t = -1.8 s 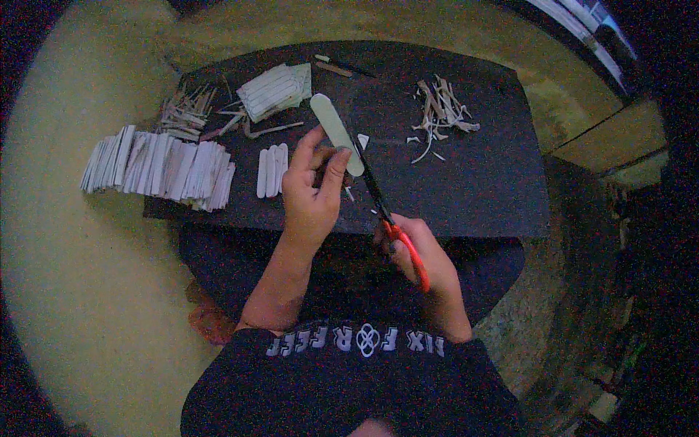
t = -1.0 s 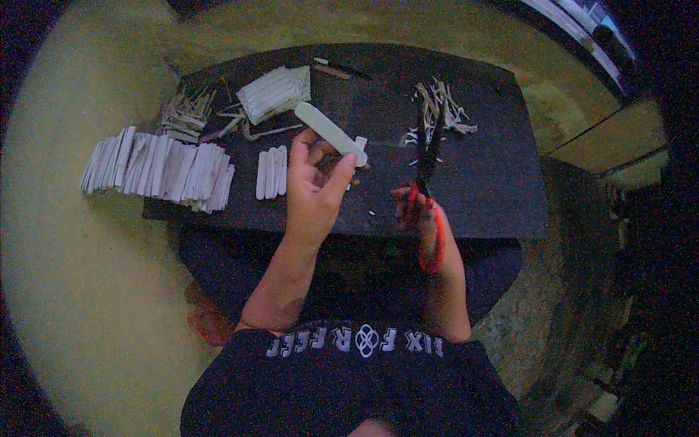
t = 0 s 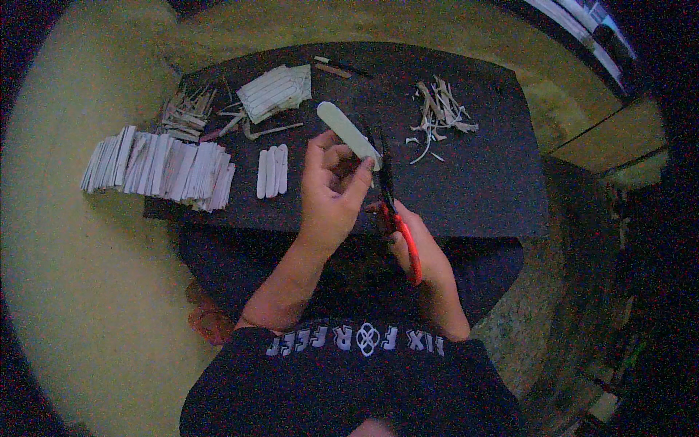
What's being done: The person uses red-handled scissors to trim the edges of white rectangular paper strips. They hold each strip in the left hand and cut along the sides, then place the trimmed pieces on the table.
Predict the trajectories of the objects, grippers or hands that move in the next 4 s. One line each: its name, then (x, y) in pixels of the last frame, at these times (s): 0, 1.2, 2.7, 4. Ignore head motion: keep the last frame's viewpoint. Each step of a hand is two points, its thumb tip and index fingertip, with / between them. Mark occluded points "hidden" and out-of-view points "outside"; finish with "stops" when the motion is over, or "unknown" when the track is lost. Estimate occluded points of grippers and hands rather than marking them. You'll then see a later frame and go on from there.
right hand: (376, 240)/(384, 202) (378, 241)/(382, 212) (377, 239)/(381, 222) (374, 250)/(374, 211)

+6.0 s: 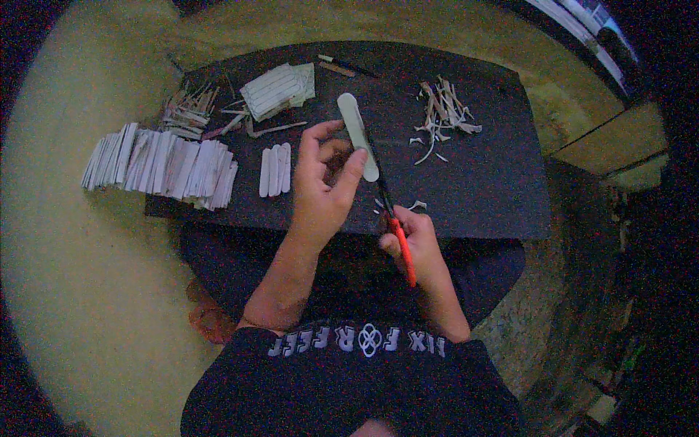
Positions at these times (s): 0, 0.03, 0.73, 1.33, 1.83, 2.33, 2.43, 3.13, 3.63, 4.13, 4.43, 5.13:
white paper strip with rounded ends: (358, 137) (359, 137) (367, 162) (363, 162) (363, 160) (360, 160) (361, 162) (373, 169) stops
left hand: (362, 150)/(343, 126) (361, 148)/(343, 126) (365, 155)/(359, 161) (361, 156)/(355, 161) (357, 155)/(356, 161) (351, 148)/(350, 154) (353, 146)/(351, 154) (362, 157)/(366, 164) (368, 159)/(367, 162) stops
right hand: (368, 244)/(386, 228) (368, 244)/(388, 229) (366, 261)/(385, 214) (364, 254)/(386, 224) (362, 250)/(382, 224) (365, 246)/(380, 222) (371, 248)/(377, 218) (385, 253)/(387, 211) (383, 250)/(387, 206) (382, 247)/(381, 215) (381, 244)/(377, 215) (370, 245)/(375, 212)

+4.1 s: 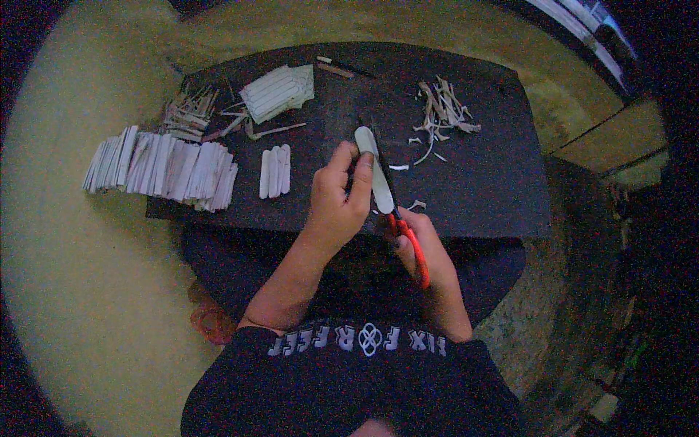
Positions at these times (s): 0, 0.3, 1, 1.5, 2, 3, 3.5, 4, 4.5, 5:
red-handled scissors: (396, 219) (396, 218) (391, 219) (389, 221) (392, 222) (393, 219) (393, 215) (393, 216) (407, 199) (396, 206)
white paper strip with rounded ends: (376, 169) (375, 170) (372, 169) (370, 176) (375, 183) (378, 188) (376, 192) (369, 192) (354, 183) (300, 181)
long thin white paper trimming: hidden hidden hidden (401, 163) (403, 163) (410, 161) (412, 164) (406, 174) (421, 165) (410, 171)
left hand: (368, 158)/(368, 160) (367, 158)/(367, 161) (363, 156)/(368, 158) (352, 147)/(355, 154) (359, 151)/(362, 159) (367, 156)/(370, 160) (370, 158)/(371, 162) (366, 156)/(363, 164) (353, 154)/(359, 166) (286, 154)/(287, 150)
right hand: (382, 246)/(381, 214) (381, 243)/(377, 214) (371, 244)/(375, 212) (371, 251)/(372, 218) (370, 250)/(375, 212) (369, 250)/(377, 215) (372, 246)/(379, 214) (372, 246)/(380, 219) (396, 213)/(399, 216) (389, 221)/(393, 224)

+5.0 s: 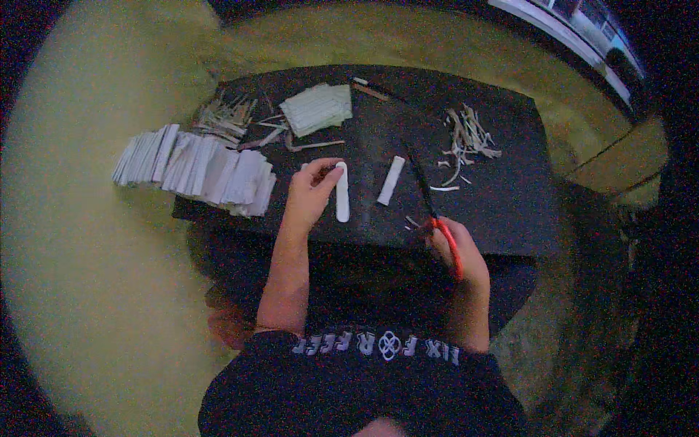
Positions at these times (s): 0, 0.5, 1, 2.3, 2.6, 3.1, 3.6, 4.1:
red-handled scissors: (434, 219) (391, 235) (414, 247) (491, 248) (496, 249) (487, 256) (487, 244) (479, 171)
white paper strip with rounded ends: (342, 192) (307, 185) (325, 183) stops
long thin white paper trimming: (443, 189) (381, 204) (402, 227) (433, 210) (446, 211) (429, 206) (437, 204) (447, 227)
left hand: (340, 170)/(338, 166) (303, 159)/(297, 153) (393, 232)/(389, 227) (420, 215)/(428, 200) (429, 216)/(436, 202) (419, 207)/(418, 200) (428, 212)/(429, 200) (433, 227)/(434, 220)
right hand: (430, 232)/(429, 233) (375, 262)/(402, 253) (407, 280)/(432, 246) (495, 265)/(486, 260) (499, 267)/(491, 262) (488, 269)/(484, 265) (490, 259)/(479, 254) (483, 179)/(472, 187)

